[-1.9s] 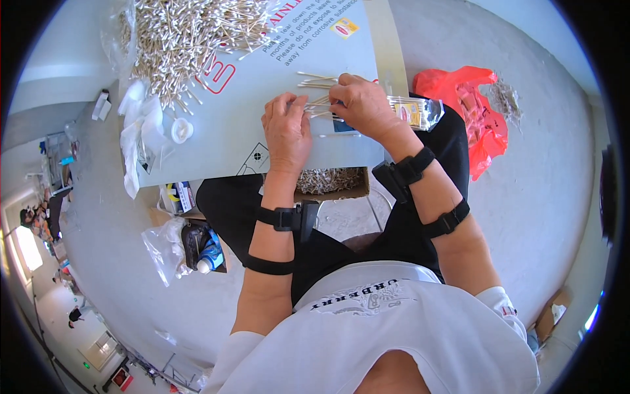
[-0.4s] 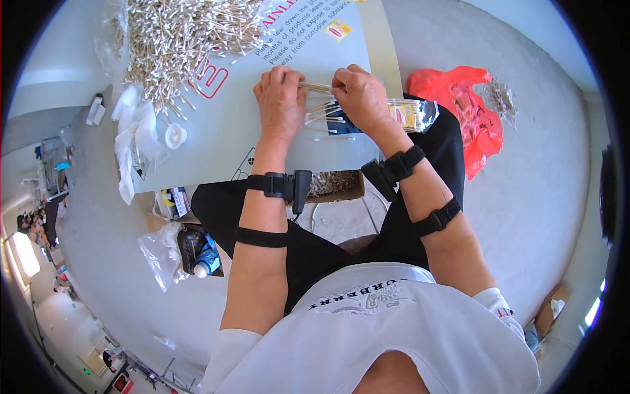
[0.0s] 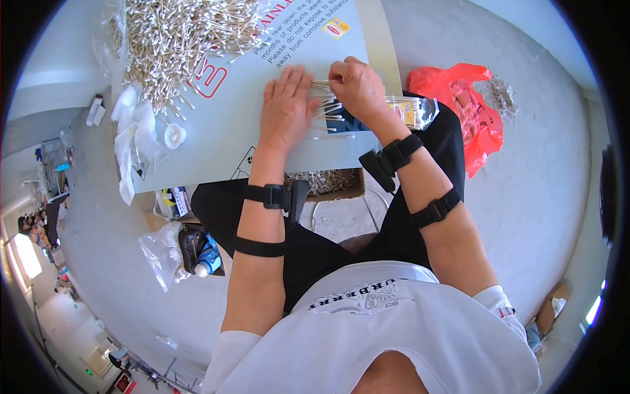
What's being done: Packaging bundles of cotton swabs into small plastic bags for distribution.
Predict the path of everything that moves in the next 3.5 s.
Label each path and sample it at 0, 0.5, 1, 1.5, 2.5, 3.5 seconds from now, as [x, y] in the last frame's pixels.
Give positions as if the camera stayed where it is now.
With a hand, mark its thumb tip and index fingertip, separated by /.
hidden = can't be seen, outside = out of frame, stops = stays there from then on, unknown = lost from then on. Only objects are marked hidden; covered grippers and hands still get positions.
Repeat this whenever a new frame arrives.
row of wooden cotton swabs: [323, 101] [315, 106] [314, 108] [313, 107] [313, 107] [320, 115]
left hand: [314, 100]/[308, 74] [288, 104]/[264, 83] [296, 121]/[297, 103] [292, 124]/[300, 113] [298, 117]/[295, 109] [291, 98]/[282, 83]
right hand: [334, 79]/[335, 78] [352, 99]/[354, 81] [337, 109]/[333, 103] [337, 105]/[336, 102] [337, 104]/[337, 103] [339, 107]/[348, 89]

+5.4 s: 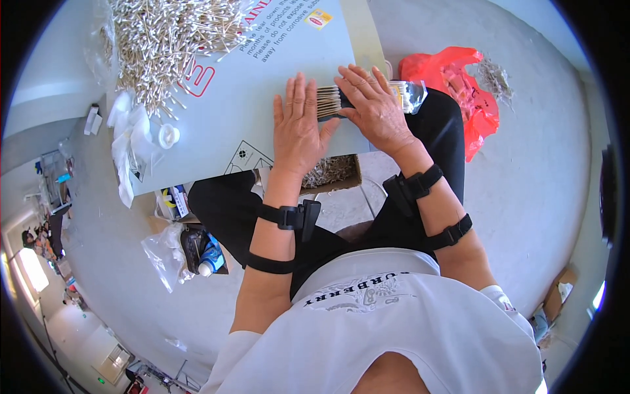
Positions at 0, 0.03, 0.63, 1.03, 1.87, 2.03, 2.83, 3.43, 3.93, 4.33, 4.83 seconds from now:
row of wooden cotton swabs: [324, 101] [325, 102] [328, 103] [328, 103] [328, 102] [329, 102] [355, 99] [357, 100] [353, 99] [368, 98] hidden
small clear swab bag with yellow label: [405, 97] [405, 97] [405, 97] [405, 97] [405, 97] [405, 97] [383, 98] [383, 99] [383, 98] [389, 97] [389, 98]
right hand: [341, 111]/[338, 83] [342, 111]/[339, 83] [340, 97]/[340, 91] [343, 92]/[346, 90] [342, 100]/[335, 81] [345, 115]/[333, 92] [388, 91]/[388, 70] [406, 77]/[394, 78] [402, 80]/[390, 80] [399, 80]/[386, 88] [389, 112]/[382, 81]

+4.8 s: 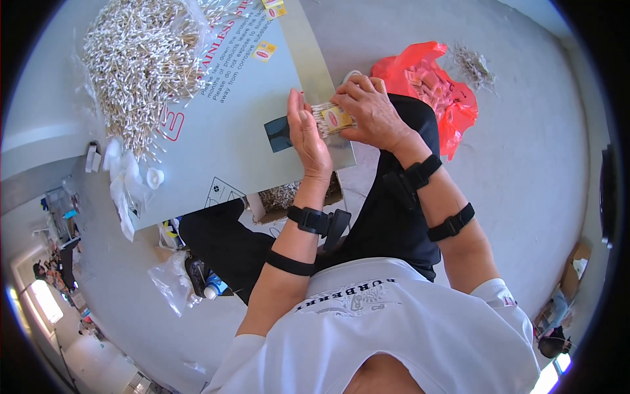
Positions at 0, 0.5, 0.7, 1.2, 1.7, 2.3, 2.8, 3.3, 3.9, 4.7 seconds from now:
small clear swab bag with yellow label: [334, 118] [338, 117] [337, 117] [338, 117] [340, 114] [358, 109] [345, 115] [337, 119] [349, 111] [377, 121]
dark blue patterned plastic sheet: [281, 133] [281, 133] [281, 133] [281, 133] [275, 133] [292, 130] [281, 132] [278, 132] [282, 131] [297, 139]
left hand: [300, 112]/[294, 90] [297, 117]/[305, 110] [291, 110]/[311, 107] [302, 110]/[311, 108] [316, 112]/[312, 104] [364, 145]/[341, 104] [336, 148]/[312, 109] [343, 147]/[311, 111] [347, 139]/[319, 103] [358, 136]/[370, 107]
right hand: [347, 128]/[335, 99] [342, 128]/[331, 103] [340, 129]/[328, 104] [341, 129]/[328, 103] [341, 131]/[327, 100] [355, 115]/[356, 105] [361, 124]/[343, 98] [343, 127]/[326, 101] [349, 104]/[351, 104] [374, 93]/[373, 100]

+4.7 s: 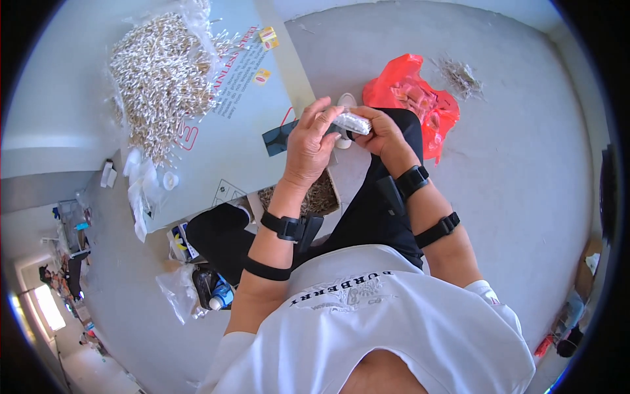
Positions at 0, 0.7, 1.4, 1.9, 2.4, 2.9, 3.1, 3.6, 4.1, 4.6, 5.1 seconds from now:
small clear swab bag with yellow label: [351, 122] [287, 149] stops
left hand: [337, 136]/[341, 109] [283, 150]/[281, 146] [287, 152]/[281, 150] [276, 152]/[274, 149] [279, 151]/[277, 150] [277, 151]/[274, 149] [276, 153]/[273, 149] [273, 151]/[270, 149] [285, 149]/[284, 145] stops
right hand: [353, 104]/[353, 110] [294, 152]/[287, 141] [288, 150]/[290, 146] [293, 144]/[295, 143] [285, 150]/[293, 144] [297, 146]/[295, 141] [296, 145]/[297, 143] [295, 143]/[298, 140] [292, 150]/[295, 145] [293, 143]/[293, 144] [295, 146]/[294, 145]

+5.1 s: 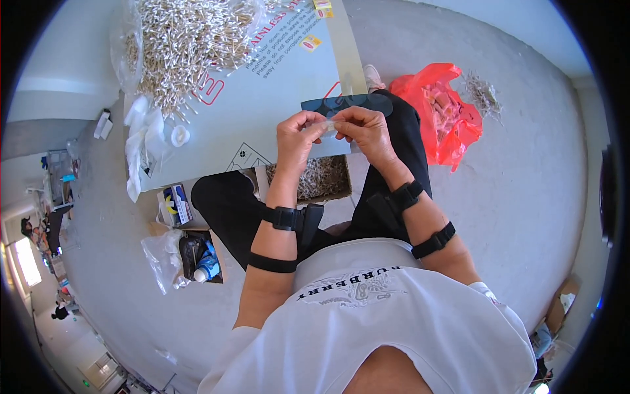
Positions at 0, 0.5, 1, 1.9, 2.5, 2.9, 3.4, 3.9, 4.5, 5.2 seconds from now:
small clear swab bag with yellow label: [329, 127] [328, 126] [330, 123] [328, 124] [327, 127] [330, 127] [322, 138] [345, 136] [337, 150] [336, 152]
left hand: [322, 123]/[325, 120] [324, 123]/[323, 120] [294, 126]/[293, 122] [315, 120]/[311, 118] [316, 124]/[311, 122] [319, 127]/[314, 126] [301, 109]/[317, 116] [354, 150]/[341, 123] [369, 163]/[356, 137] [361, 172]/[351, 136]
right hand: [336, 123]/[334, 123] [336, 123]/[338, 123] [342, 116]/[342, 118] [340, 116]/[342, 114] [337, 125]/[338, 121] [341, 126]/[343, 123] [347, 154]/[343, 151] [339, 151]/[335, 137] [337, 155]/[335, 135] [337, 159]/[332, 133]

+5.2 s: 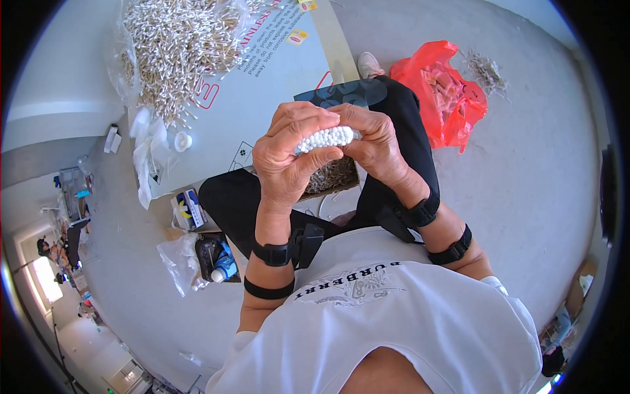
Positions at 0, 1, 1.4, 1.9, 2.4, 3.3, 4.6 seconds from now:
small clear swab bag with yellow label: [324, 140] [328, 125] [326, 129] [327, 134] [328, 124] [336, 127] hidden
left hand: [349, 157]/[335, 122] [337, 138]/[324, 112] [335, 143]/[322, 117] [339, 141]/[326, 123] [335, 131]/[328, 115] [330, 128]/[333, 122] [183, 142]/[183, 139]
right hand: [328, 147]/[320, 122] [340, 132]/[338, 114] [340, 141]/[335, 113] [343, 142]/[336, 122] [346, 122]/[338, 112] [339, 125]/[337, 123] [389, 72]/[384, 69]

